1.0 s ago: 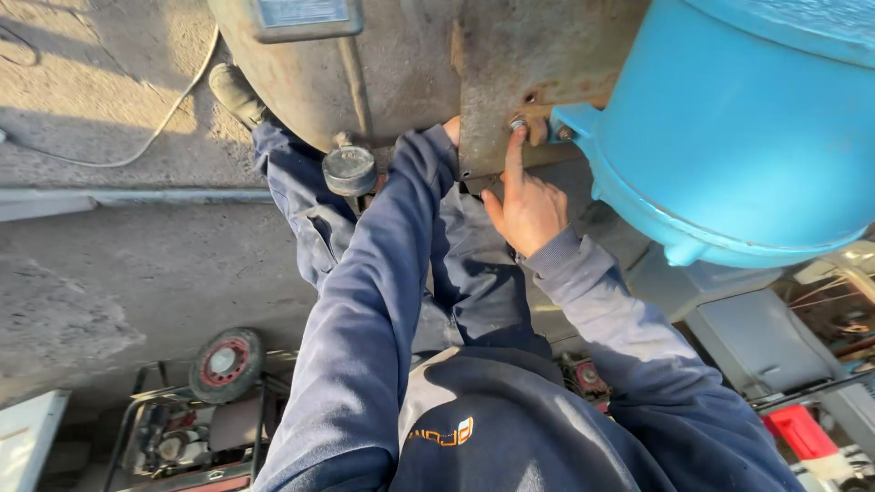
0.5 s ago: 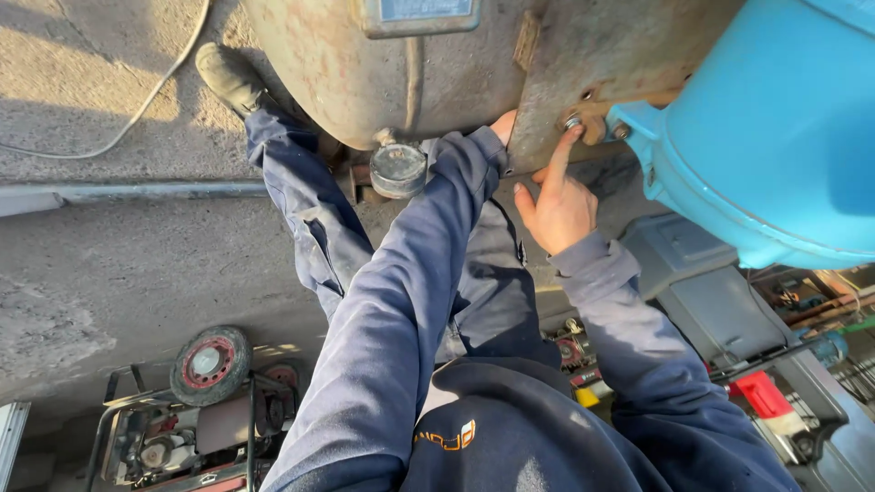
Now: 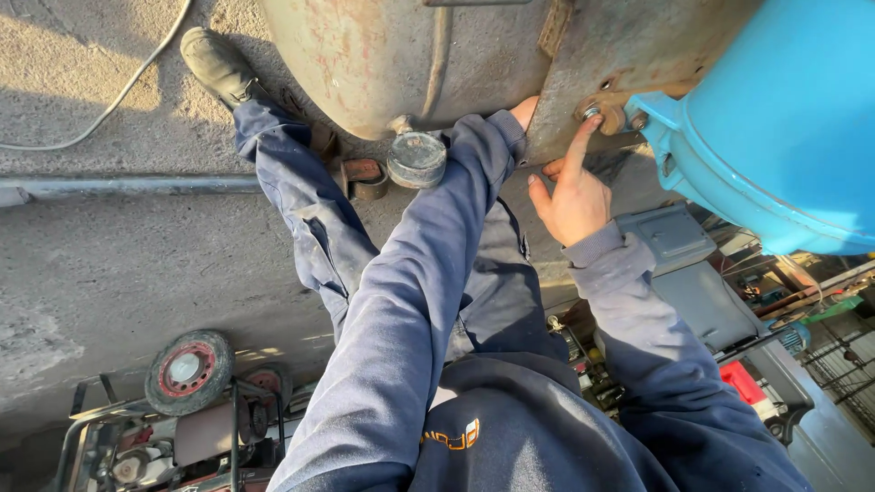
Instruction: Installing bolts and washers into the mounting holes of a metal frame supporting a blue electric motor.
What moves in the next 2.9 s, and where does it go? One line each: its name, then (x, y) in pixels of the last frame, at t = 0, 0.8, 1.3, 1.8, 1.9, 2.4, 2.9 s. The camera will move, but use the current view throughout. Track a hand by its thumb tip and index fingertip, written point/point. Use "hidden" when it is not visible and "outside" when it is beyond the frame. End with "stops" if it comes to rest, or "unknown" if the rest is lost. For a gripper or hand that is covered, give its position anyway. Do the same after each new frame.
silver hex bolt: (592, 112) (576, 116) (574, 116) (572, 117) (574, 114) (570, 117) (560, 121)
left hand: (566, 102)/(579, 113) (553, 97)/(572, 109) (550, 99)/(565, 109) (535, 101)/(550, 109) (535, 104)/(550, 112) (524, 102)/(539, 108) (512, 107)/(526, 107)
right hand: (534, 183)/(604, 120) (524, 184)/(590, 124) (522, 182)/(588, 122) (522, 180)/(585, 121) (521, 180)/(585, 122) (520, 181)/(585, 120) (514, 187)/(576, 128)

